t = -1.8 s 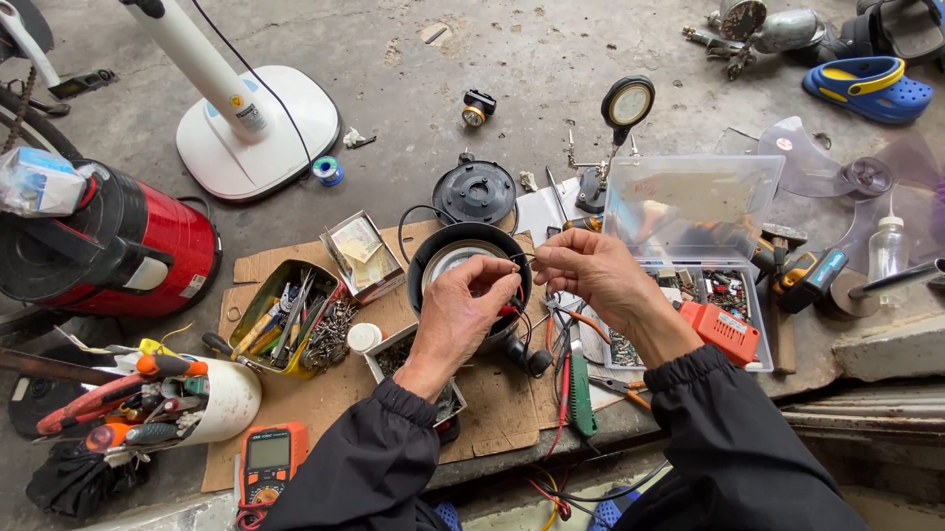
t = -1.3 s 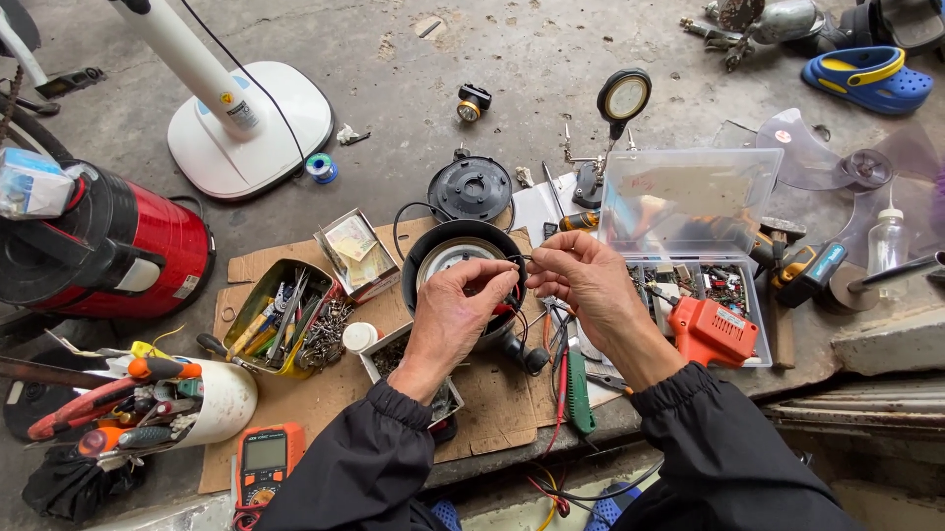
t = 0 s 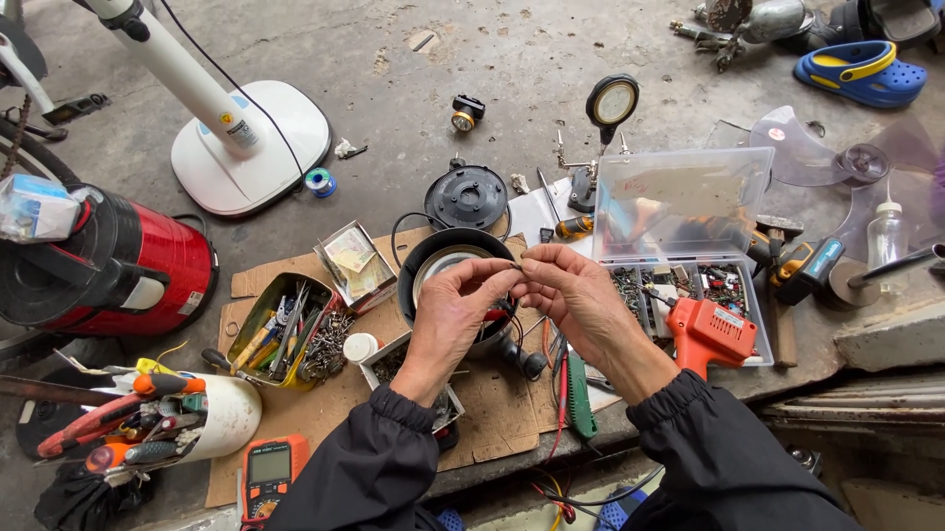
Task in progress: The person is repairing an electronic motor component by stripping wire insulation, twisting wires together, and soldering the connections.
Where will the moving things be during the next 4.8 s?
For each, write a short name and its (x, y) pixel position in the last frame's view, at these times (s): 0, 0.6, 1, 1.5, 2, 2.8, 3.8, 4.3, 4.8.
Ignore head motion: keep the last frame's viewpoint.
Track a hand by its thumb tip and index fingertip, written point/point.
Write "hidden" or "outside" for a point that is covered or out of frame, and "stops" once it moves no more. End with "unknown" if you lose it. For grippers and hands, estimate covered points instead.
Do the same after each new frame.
orange-handled cutting pliers: hidden hidden hidden hidden hidden (583, 293) (537, 296) stops
thin appliance wires: (517, 271) (512, 279) (511, 282) (514, 281) (510, 290) (499, 290) stops
left hand: (521, 271)/(515, 261) (511, 261)/(505, 255) (509, 261)/(505, 259) (512, 265)/(506, 261) (505, 268)/(499, 262) (489, 271)/(480, 268) (492, 272)/(492, 265) stops
right hand: (525, 261)/(524, 255) (521, 262)/(516, 268) (520, 266)/(515, 272) (517, 276)/(513, 280) (572, 310)/(569, 315) (568, 314)/(580, 312) (525, 314)/(521, 288) stops

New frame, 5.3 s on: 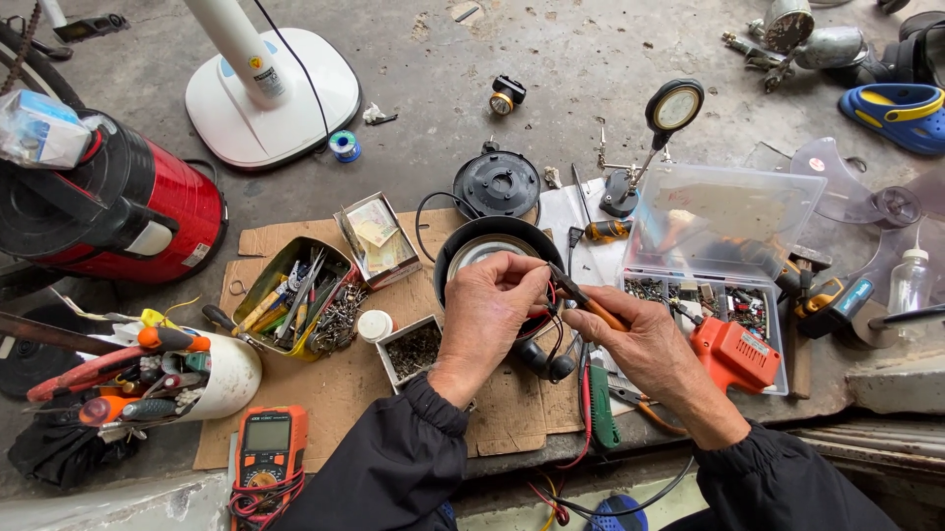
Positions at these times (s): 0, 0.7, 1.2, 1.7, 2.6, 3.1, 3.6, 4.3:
orange-handled cutting pliers: (580, 299) (585, 300) (589, 304) (590, 305) (588, 305) (591, 308) (593, 311) (624, 283)
right hand: (568, 314)/(561, 290) (573, 316)/(564, 293) (580, 319)/(563, 315) (578, 317)/(565, 329) (572, 315)/(566, 331) (574, 316)/(574, 342) (581, 320)/(586, 349) (607, 291)/(594, 304)

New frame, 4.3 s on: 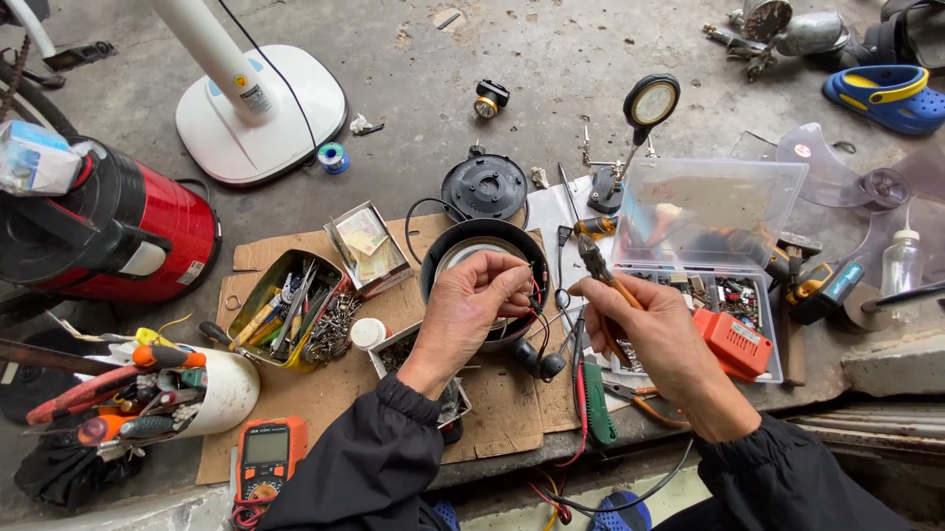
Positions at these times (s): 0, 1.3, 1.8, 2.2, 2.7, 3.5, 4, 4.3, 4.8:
orange-handled cutting pliers: (604, 279) (595, 258) (586, 253) (585, 253) (573, 261) (582, 297) (586, 298) (586, 299) (576, 302)
thin appliance wires: (533, 285) (552, 291) (542, 296) (539, 294) (543, 299) (540, 293) (539, 291) stops
left hand: (529, 271)/(529, 266) (547, 291)/(547, 285) (547, 303)/(538, 285) (536, 297)/(536, 286) (544, 304)/(547, 300) (544, 293)/(543, 284) (536, 287)/(536, 279) (538, 289)/(536, 279) (548, 284)/(541, 275)
right hand: (588, 287)/(576, 301) (561, 289)/(564, 262) (550, 285)/(554, 256) (549, 287)/(552, 257) (555, 286)/(554, 262) (569, 309)/(564, 289) (569, 310)/(563, 303) (570, 307)/(571, 299) (565, 319)/(577, 301)

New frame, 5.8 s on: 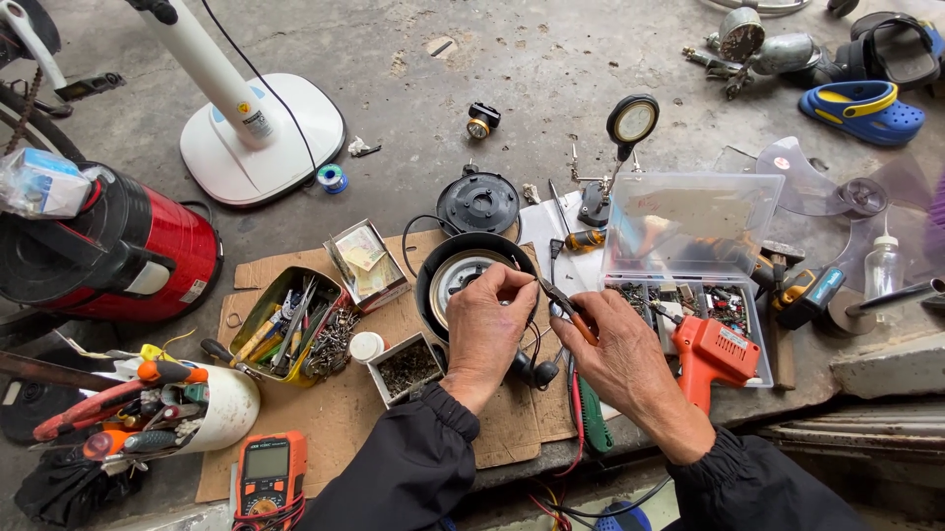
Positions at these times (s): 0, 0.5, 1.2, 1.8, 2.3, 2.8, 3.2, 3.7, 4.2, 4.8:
orange-handled cutting pliers: (570, 310) (571, 254) (552, 241) (541, 232) (546, 236) (539, 240) (536, 239) (538, 238) (540, 239) (547, 243)
thin appliance wires: (534, 286) (535, 278) (529, 275) (517, 265) (517, 267) (502, 269) (506, 270) (512, 270) stops
left hand: (535, 289)/(533, 285) (531, 282)/(527, 292) (531, 277)/(535, 279) (520, 261)/(523, 265) (517, 267)/(521, 270) (508, 271)/(511, 272) (512, 269)/(513, 272) (514, 270)/(517, 270) stops
right hand: (556, 322)/(568, 307) (543, 271)/(544, 271) (531, 263)/(533, 259) (527, 249)/(528, 241) (526, 255)/(525, 252) (504, 256)/(513, 257) (507, 254)/(513, 257) (518, 257)/(516, 253) (518, 261)/(517, 256) (519, 259)/(523, 260)

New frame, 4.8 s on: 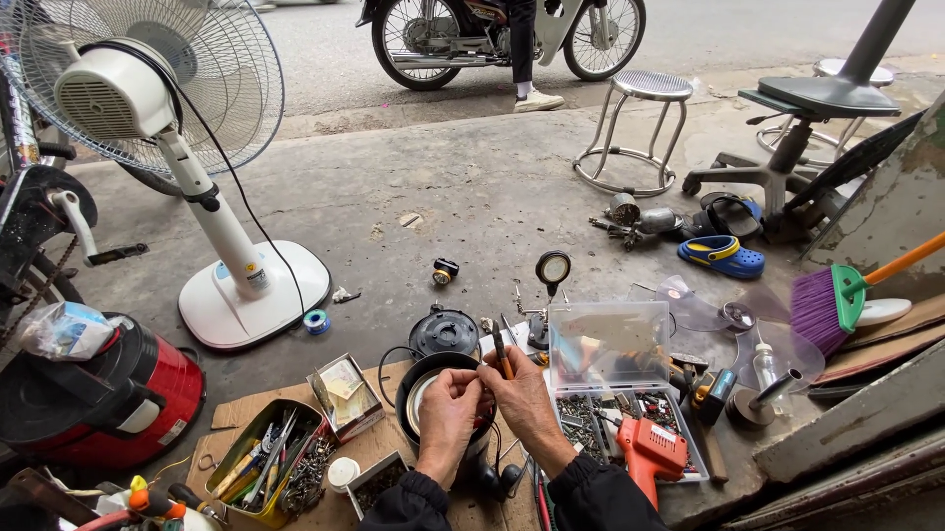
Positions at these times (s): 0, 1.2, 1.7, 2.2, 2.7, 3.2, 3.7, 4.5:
orange-handled cutting pliers: (502, 354) (501, 354) (503, 362) (510, 360) (488, 360) (482, 363) stops
thin appliance wires: (480, 378) (486, 378) (488, 379) (485, 378) (464, 388) (453, 391) stops
left hand: (483, 376)/(485, 379) (485, 380)/(484, 378) (487, 384)/(486, 375) (488, 376)/(483, 366) (461, 383)/(457, 377) (453, 385)/(451, 382) stops
right hand: (482, 367)/(486, 369) (490, 373)/(488, 366) (495, 373)/(491, 368) (488, 372)/(488, 372) (464, 383)/(467, 371) (457, 387)/(461, 374) stops

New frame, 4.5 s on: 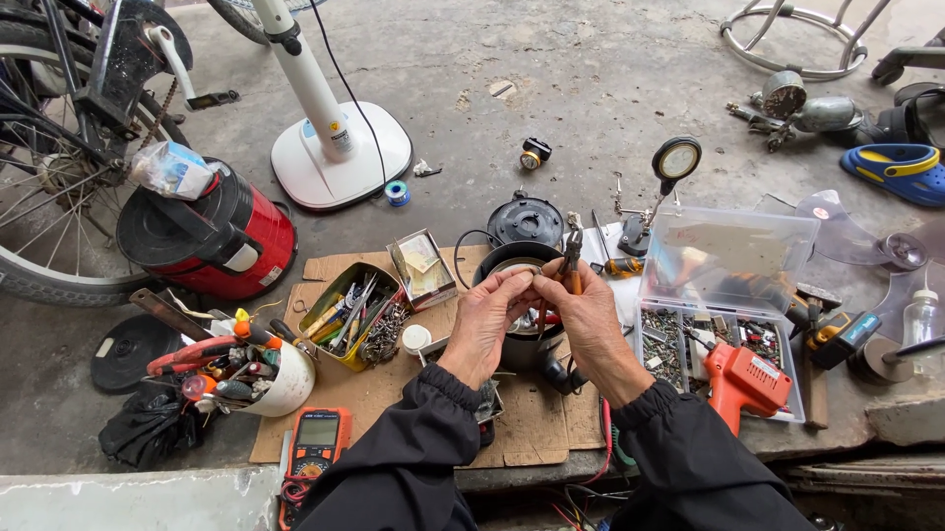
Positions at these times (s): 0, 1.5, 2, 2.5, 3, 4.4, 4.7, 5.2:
orange-handled cutting pliers: (571, 261) (594, 300) (594, 299) (589, 301) stops
thin appliance wires: (533, 280) (568, 285) stops
left hand: (532, 275)/(533, 268) (569, 276)/(564, 270) (574, 283)/(570, 274) (565, 279)/(564, 274) (564, 277)/(563, 273) stops
right hand: (536, 278)/(544, 270) (582, 314)/(590, 302) (579, 310)/(587, 304) (578, 312)/(585, 307) (575, 311)/(579, 308) (568, 305)/(582, 308) stops

